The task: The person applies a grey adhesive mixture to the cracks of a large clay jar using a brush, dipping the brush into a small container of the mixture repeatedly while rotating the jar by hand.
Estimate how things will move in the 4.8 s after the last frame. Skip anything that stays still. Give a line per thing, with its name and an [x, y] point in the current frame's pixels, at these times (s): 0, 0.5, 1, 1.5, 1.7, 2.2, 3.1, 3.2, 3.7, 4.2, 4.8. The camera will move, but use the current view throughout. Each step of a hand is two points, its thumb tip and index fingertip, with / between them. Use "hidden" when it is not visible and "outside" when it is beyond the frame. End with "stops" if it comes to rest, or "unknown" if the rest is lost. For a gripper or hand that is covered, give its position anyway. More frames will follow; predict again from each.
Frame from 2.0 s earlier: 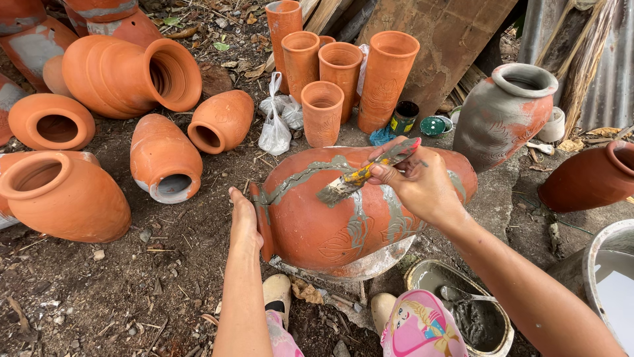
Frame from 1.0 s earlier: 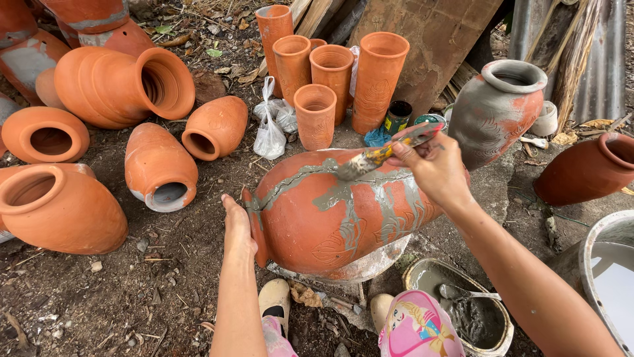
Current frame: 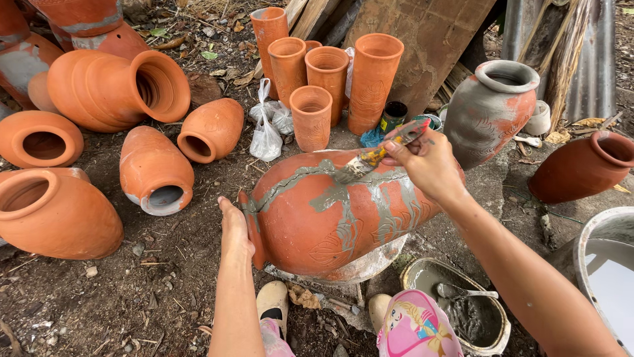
large cracked clay jar: [349, 209] [347, 210] [345, 211] [346, 211] [344, 212] [344, 213] [318, 203] [318, 203] [316, 201] [328, 209] [329, 205]
paintbrush with yellow handle and red tip: [378, 155] [394, 155] [393, 157] [406, 154] [408, 141] [403, 132] [469, 283] [465, 282] [446, 296] [476, 293] [474, 190]
left hand: [219, 198]/[241, 201] [218, 197]/[237, 204] [216, 198]/[238, 202] [216, 199]/[240, 200] [215, 200]/[242, 200] [215, 200]/[243, 202] [222, 193]/[227, 208] [223, 195]/[229, 202] [219, 194]/[230, 191] [233, 185]/[232, 189] [234, 183]/[231, 182]
right hand: [390, 142]/[390, 136] [409, 143]/[408, 138] [406, 147]/[404, 141] [419, 142]/[418, 138] [420, 134]/[419, 131] [411, 126]/[412, 122] [473, 286]/[476, 284] [463, 283]/[465, 279] [447, 296]/[446, 291] [497, 294]/[491, 296] [505, 194]/[496, 190]

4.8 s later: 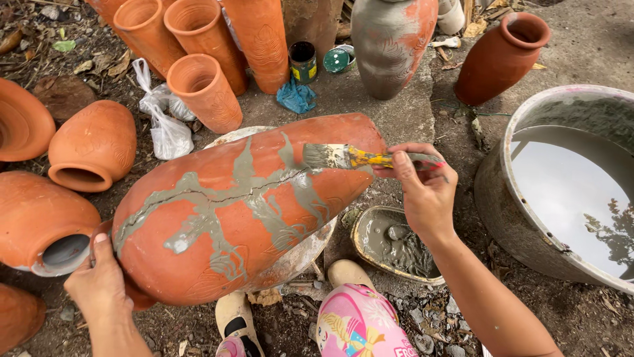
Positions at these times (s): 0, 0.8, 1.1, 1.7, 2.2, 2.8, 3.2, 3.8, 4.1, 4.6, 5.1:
paintbrush with yellow handle and red tip: [371, 159] [361, 154] [359, 155] [414, 214] [388, 226] [420, 154] [369, 149] [373, 147] [377, 145] [386, 142] [345, 150]
right hand: [402, 154]/[394, 150] [381, 155]/[379, 146] [375, 157]/[376, 147] [423, 204]/[422, 210] [391, 226]/[392, 221] [465, 152]/[453, 152] [404, 141]/[394, 137] [404, 139]/[396, 136] [407, 138]/[399, 134] [417, 134]/[408, 132] [370, 143]/[364, 139]

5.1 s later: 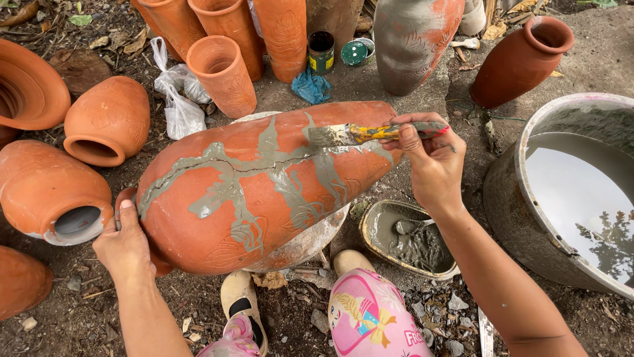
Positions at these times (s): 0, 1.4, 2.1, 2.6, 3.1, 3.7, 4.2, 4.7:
large cracked clay jar: [263, 185] [267, 184] [270, 185] [269, 185] [272, 185] [274, 185] stops
paintbrush with yellow handle and red tip: [376, 133] [357, 135] [349, 142] [357, 141] [338, 146] [331, 146] [326, 148] [322, 148]
left hand: [127, 202]/[127, 196] [130, 201]/[135, 200] [132, 200]/[137, 201] [130, 199]/[135, 199] [132, 199]/[135, 197] [133, 199]/[137, 198] [134, 199]/[138, 201] [134, 199]/[141, 202]
right hand: [403, 127]/[395, 123] [380, 130]/[376, 125] [371, 135]/[368, 129] [382, 134]/[379, 128] [352, 143]/[351, 137] [349, 141]/[347, 135] [345, 141]/[343, 135] [340, 141]/[338, 134]

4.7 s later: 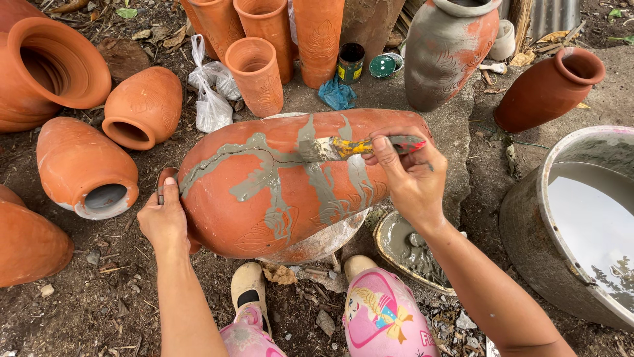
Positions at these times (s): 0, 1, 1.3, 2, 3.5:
large cracked clay jar: [301, 181] [303, 183] [304, 182] [305, 181] [328, 167]
paintbrush with yellow handle and red tip: [361, 147] [350, 144] [346, 144] [330, 143] hidden
left hand: [169, 179]/[173, 184] [171, 178]/[172, 181] [171, 177]/[173, 181] [174, 177]/[178, 183] [211, 217]/[193, 193]
right hand: [380, 141]/[377, 135] [367, 141]/[365, 136] [361, 141]/[359, 135] [337, 141]/[336, 134] [425, 263]/[433, 253]

